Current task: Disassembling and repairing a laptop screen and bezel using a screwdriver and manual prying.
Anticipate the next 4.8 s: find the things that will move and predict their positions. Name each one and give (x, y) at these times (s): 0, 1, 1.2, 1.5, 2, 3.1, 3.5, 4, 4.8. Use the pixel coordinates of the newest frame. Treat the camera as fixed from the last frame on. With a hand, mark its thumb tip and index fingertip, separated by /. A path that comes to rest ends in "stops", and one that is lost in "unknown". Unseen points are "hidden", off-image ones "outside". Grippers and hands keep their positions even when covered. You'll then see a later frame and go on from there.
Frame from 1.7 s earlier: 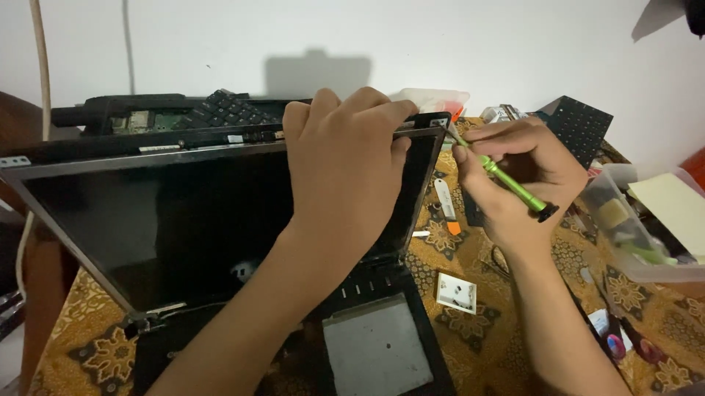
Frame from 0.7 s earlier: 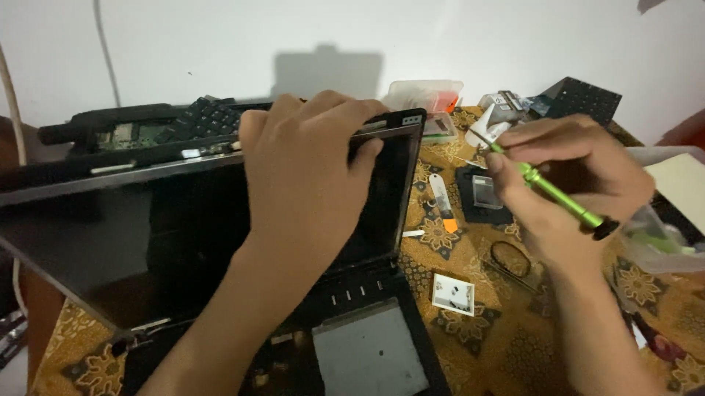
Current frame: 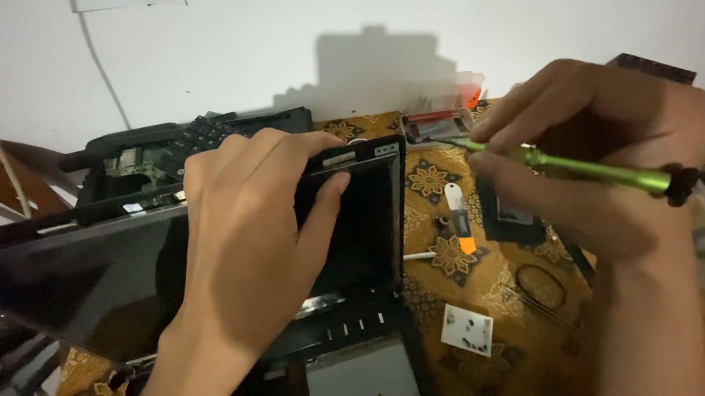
green precision screwdriver: (567, 165) (585, 155) (590, 164) (582, 168) (577, 183) (496, 202) (495, 206) (491, 212) (483, 229)
black open laptop: (248, 303) (250, 303) (261, 306) (281, 311) (283, 317) (273, 325) (272, 326) (271, 327) (270, 331)
left hand: (338, 177)/(335, 144) (344, 174)/(342, 141) (348, 178)/(358, 162) (348, 174)/(351, 156) (349, 172)/(342, 145) (350, 174)/(348, 140) (350, 175)/(348, 142) (350, 175)/(348, 143) (351, 178)/(357, 149)
right hand: (467, 159)/(502, 160) (501, 151)/(535, 143) (487, 164)/(512, 151) (506, 164)/(510, 161) (503, 186)/(507, 173) (432, 185)/(442, 183) (431, 190)/(439, 186) (429, 193)/(435, 193) (419, 203)/(437, 207)

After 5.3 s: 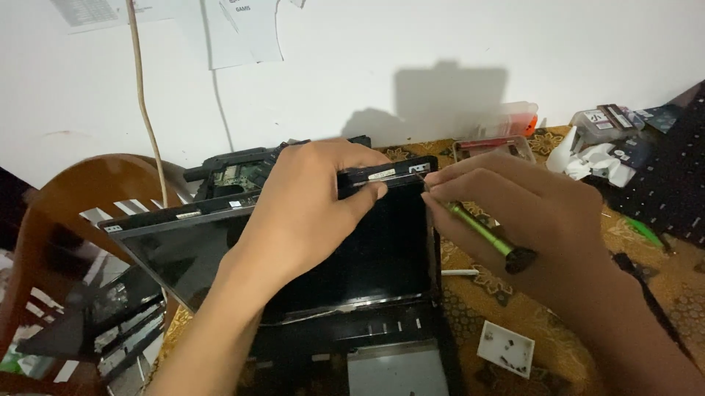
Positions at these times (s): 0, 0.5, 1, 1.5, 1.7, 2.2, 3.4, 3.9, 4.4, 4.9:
green precision screwdriver: (474, 224) (475, 227) (479, 225) (467, 228) (466, 230) (472, 231) (447, 192) (441, 194) (438, 208) (447, 215)
black open laptop: (308, 294) (308, 295) (306, 300) (304, 301) (304, 302) (305, 301) (291, 306) (287, 303) (280, 307) (278, 307)
left hand: (381, 185)/(391, 163) (381, 188)/(390, 170) (416, 187)/(402, 159) (416, 178)/(408, 164) (414, 178)/(406, 164) (417, 177)/(406, 162) (419, 181)/(402, 170) (414, 186)/(405, 173) (415, 186)/(405, 179) (415, 189)/(408, 173)
right hand: (427, 204)/(436, 208) (431, 211)/(431, 206) (431, 212)/(434, 208) (419, 214)/(442, 210) (418, 214)/(433, 210) (433, 213)/(420, 192) (487, 228)/(450, 226) (442, 212)/(474, 255) (431, 219)/(467, 231) (429, 224)/(461, 211)

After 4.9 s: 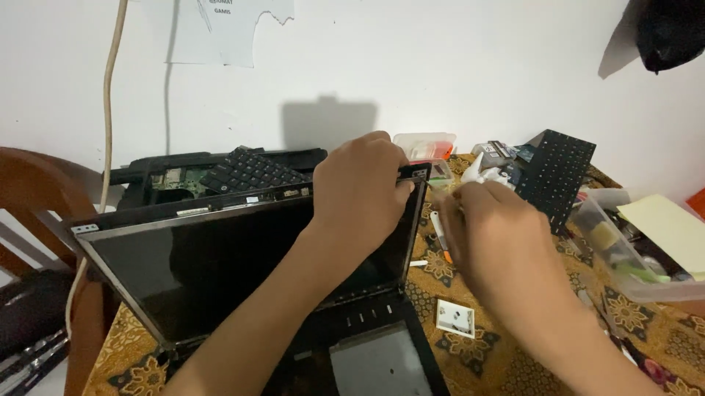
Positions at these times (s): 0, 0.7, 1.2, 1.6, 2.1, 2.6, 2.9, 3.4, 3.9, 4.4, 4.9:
green precision screwdriver: (452, 197) (451, 205) (453, 207) (455, 211) (459, 212) (462, 211) (443, 193) (443, 199) (439, 191) stops
left hand: (410, 183)/(401, 171) (411, 182)/(391, 192) (412, 187)/(391, 198) (413, 187)/(392, 199) (410, 188)/(389, 200) (408, 188)/(388, 200) (407, 185)/(387, 201) (414, 183)/(392, 196) (416, 185)/(400, 186) (414, 187)/(398, 189) (410, 190)/(393, 193)
right hand: (437, 204)/(461, 194) (439, 206)/(459, 201) (445, 209)/(469, 224) (444, 213)/(463, 212) (446, 214)/(464, 212) (444, 206)/(463, 211) (444, 193)/(466, 216) (451, 201)/(472, 220) (496, 211)/(477, 241) (441, 197)/(460, 228) (452, 202)/(461, 227)

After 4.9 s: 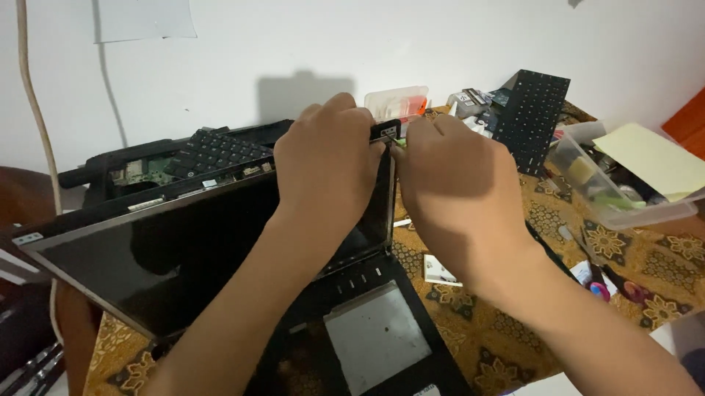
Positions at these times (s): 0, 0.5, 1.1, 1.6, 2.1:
green precision screwdriver: (401, 143) (496, 161) (477, 211) (462, 234) (458, 237)
black open laptop: (267, 279) (273, 278) (289, 282) (285, 278) (279, 277)
left hand: (376, 146)/(358, 152) (352, 151)/(335, 146) (272, 187)/(248, 138) (194, 203)/(133, 166) (137, 204)/(107, 186)
right hand: (416, 152)/(429, 176) (477, 170)/(500, 203) (456, 234)/(463, 237) (449, 292)/(446, 232) (453, 283)/(446, 249)

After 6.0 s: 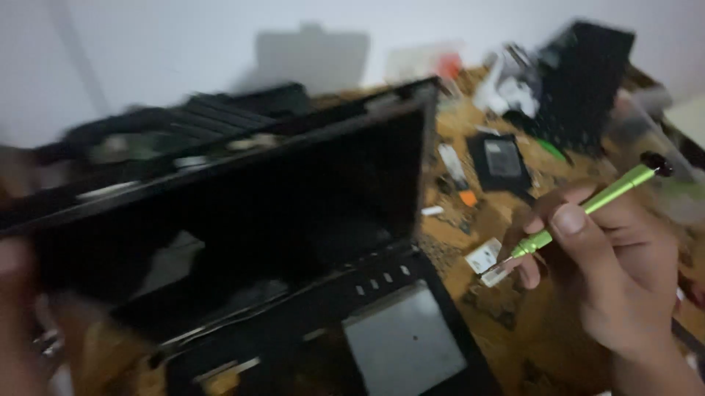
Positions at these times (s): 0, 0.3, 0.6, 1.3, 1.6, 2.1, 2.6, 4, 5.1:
green precision screwdriver: (578, 213) (422, 202) (257, 186) (243, 190) (233, 196) (260, 232) (237, 248) (237, 266) (233, 256)
black open laptop: hidden (230, 331) (194, 364) (203, 346) (205, 345) (211, 341) (215, 345) (228, 331) (247, 327)
right hand: (555, 203)/(532, 231) (412, 177)/(391, 214) (231, 165)/(232, 220) (210, 177)/(218, 229) (198, 190)/(208, 232) (210, 248)/(219, 243) (191, 267)/(190, 258) (201, 284)/(191, 269) (201, 280)/(181, 271)

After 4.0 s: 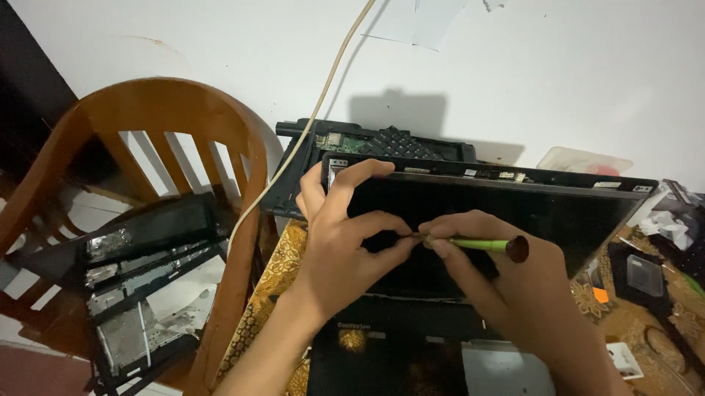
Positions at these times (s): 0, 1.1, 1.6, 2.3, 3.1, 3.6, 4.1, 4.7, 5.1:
green precision screwdriver: (470, 243) (479, 234) (486, 235) (488, 235) (457, 193) (450, 184) (440, 179) (429, 179) (420, 179)
black open laptop: (438, 286) (452, 289) (454, 290) (455, 291) (438, 290) (448, 289) (452, 289) stops
left hand: (414, 233)/(406, 235) (419, 235)/(411, 231) (419, 230)/(416, 231) (421, 234)/(412, 218) (339, 171)/(324, 165) (344, 169)/(312, 206) (343, 170)/(327, 203) (346, 173)/(343, 188) (346, 173)/(346, 187)
right hand: (440, 246)/(431, 235) (448, 242)/(437, 232) (454, 245)/(445, 235) (455, 241)/(448, 231) (417, 192)/(420, 187) (413, 180)/(413, 175) (405, 175)/(404, 170) (398, 178)/(398, 176) (388, 178)/(389, 176)

